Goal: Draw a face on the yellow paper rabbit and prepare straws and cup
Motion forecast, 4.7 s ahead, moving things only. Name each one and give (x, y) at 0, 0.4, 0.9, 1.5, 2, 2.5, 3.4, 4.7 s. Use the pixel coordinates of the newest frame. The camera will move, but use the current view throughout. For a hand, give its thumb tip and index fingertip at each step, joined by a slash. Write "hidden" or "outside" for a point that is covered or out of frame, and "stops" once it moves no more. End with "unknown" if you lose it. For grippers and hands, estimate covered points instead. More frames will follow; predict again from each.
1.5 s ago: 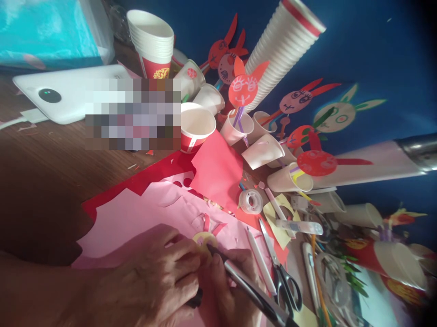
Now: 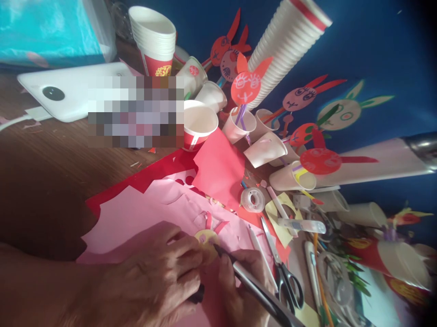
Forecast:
black and silver marker pen: (255, 287) (252, 286) (251, 286) (251, 285) (252, 286) (252, 287) (259, 292) outside
left hand: (202, 300)/(197, 285) (203, 301)/(196, 285) (202, 304)/(200, 284) (203, 301)/(201, 282) (202, 300)/(202, 281) (201, 298)/(199, 284) (201, 303)/(201, 285) (190, 308)/(195, 288)
right hand: (225, 252)/(227, 266) (221, 251)/(223, 265) (219, 254)/(224, 263) (219, 252)/(221, 265) (222, 252)/(224, 264) (222, 252)/(224, 267) (229, 256)/(232, 266) (223, 293)/(215, 264)

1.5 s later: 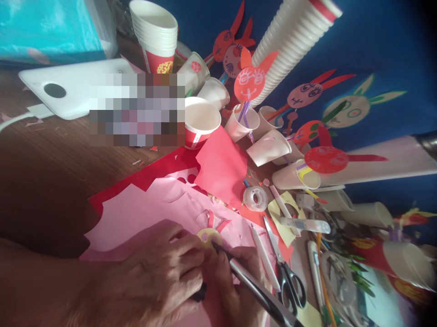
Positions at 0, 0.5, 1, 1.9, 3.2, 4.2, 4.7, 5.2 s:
black and silver marker pen: (253, 284) (255, 285) (255, 286) (262, 291) outside hidden hidden (254, 287)
left hand: (206, 299)/(204, 280) (205, 299)/(205, 279) (204, 297)/(202, 282) (204, 301)/(203, 283) (193, 306)/(198, 286) (181, 296)/(196, 279) (182, 294)/(197, 281) (183, 297)/(193, 283)
right hand: (221, 251)/(224, 263) (225, 251)/(226, 263) (225, 250)/(227, 265) (231, 255)/(234, 265) (226, 292)/(218, 262) unknown

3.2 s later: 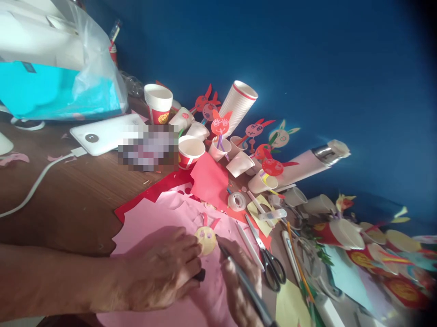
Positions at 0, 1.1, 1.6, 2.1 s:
black and silver marker pen: (246, 283) hidden hidden (240, 256)
left hand: (199, 282)/(201, 270) (189, 279)/(200, 264) stops

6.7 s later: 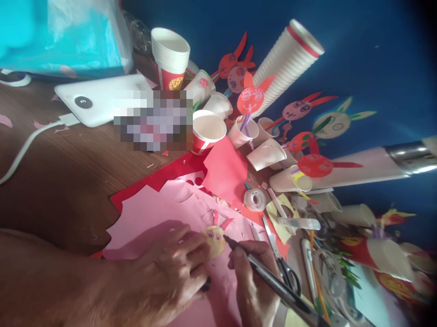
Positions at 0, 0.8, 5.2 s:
black and silver marker pen: (272, 280) (324, 320) (256, 271)
black marker cap: (206, 284) (212, 207) (206, 292)
left hand: (205, 287)/(206, 274) (220, 217)/(218, 211) (207, 284)/(212, 269)
right hand: (239, 244)/(239, 249) (313, 287)/(306, 248) (235, 250)/(241, 258)

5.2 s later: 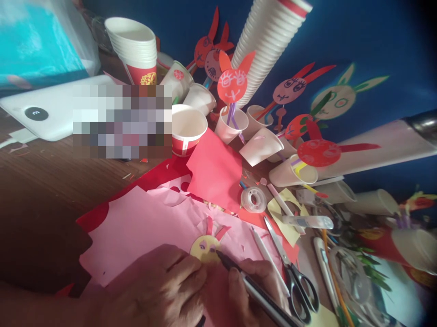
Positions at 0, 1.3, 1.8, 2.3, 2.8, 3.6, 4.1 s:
black and silver marker pen: (258, 292) hidden (253, 291) (252, 291) (253, 292) (264, 294) outside

